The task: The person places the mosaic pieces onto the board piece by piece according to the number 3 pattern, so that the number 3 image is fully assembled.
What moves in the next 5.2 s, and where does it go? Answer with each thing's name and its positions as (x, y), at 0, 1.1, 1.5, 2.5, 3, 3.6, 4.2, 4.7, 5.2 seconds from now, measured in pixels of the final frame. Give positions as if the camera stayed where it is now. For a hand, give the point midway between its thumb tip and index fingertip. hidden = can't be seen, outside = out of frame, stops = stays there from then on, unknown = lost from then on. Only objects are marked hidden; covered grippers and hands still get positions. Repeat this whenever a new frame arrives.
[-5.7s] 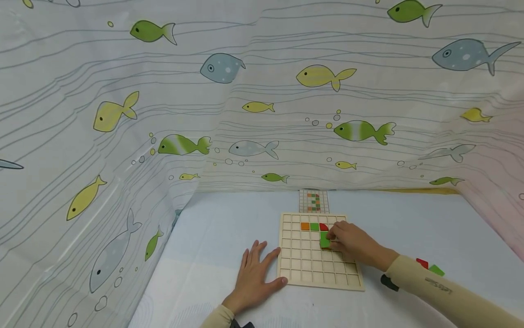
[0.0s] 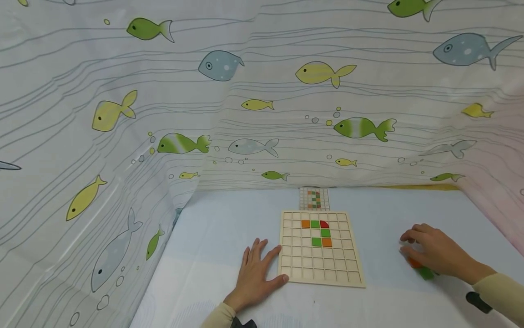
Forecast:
green square tile: (438, 268) (438, 268) (438, 269) (439, 269) (428, 258) (401, 247) (378, 239) (364, 237) (349, 235)
right hand: (398, 250) (431, 268) (436, 273) (441, 273) (431, 263) (402, 251) (379, 241) (364, 239) (351, 237)

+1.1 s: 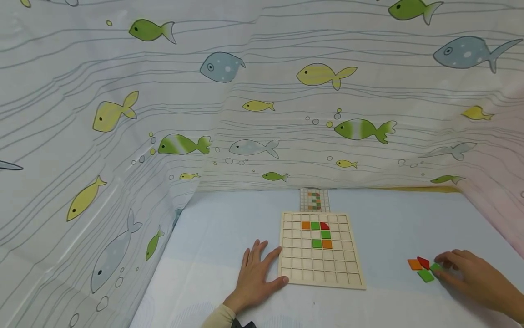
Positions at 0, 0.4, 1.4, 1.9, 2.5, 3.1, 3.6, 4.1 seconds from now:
green square tile: (437, 269) (438, 271) (440, 271) (428, 260) (401, 249) (379, 240) (364, 239) (350, 237)
right hand: (431, 270) (436, 275) (441, 275) (431, 265) (402, 253) (379, 243) (364, 240) (351, 239)

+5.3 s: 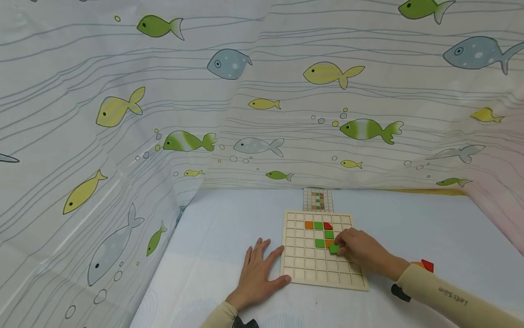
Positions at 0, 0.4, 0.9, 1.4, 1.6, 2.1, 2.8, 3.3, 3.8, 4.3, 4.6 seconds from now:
right hand: (333, 250) (331, 252) (331, 254) (331, 256) (331, 256) (330, 257) (329, 258) (330, 259) (330, 259) (333, 256) (348, 251)

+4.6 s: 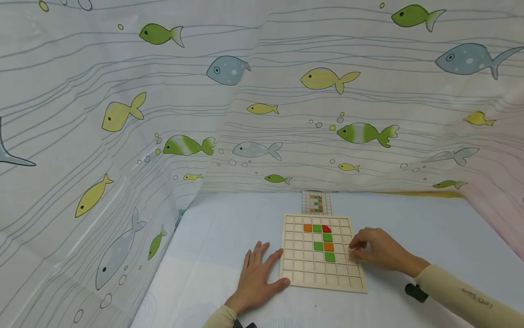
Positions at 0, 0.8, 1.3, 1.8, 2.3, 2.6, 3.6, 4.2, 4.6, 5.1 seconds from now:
red quarter-circle tile: (426, 266) (426, 266) (426, 265) (429, 270) (429, 267) (428, 266) (426, 262) (424, 262) (422, 260) (419, 256)
right hand: (347, 253) (410, 257) (419, 269) (425, 272) (428, 268) (424, 268) (423, 267) (425, 267) (423, 264) (420, 259)

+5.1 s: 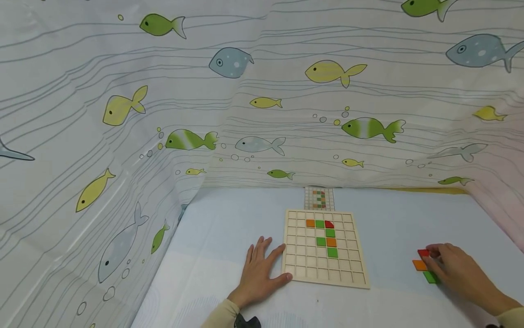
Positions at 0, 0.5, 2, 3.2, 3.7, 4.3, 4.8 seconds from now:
red quarter-circle tile: (423, 253) (407, 249) (361, 248) (338, 261) (337, 262) stops
right hand: (424, 256) (407, 254) (357, 251) (335, 265) (334, 266) stops

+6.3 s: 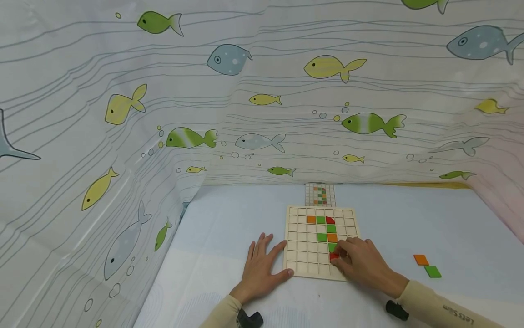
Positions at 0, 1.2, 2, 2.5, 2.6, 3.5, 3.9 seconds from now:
right hand: (330, 262) (333, 261) (393, 249) (419, 256) (423, 258) (429, 274) (432, 275)

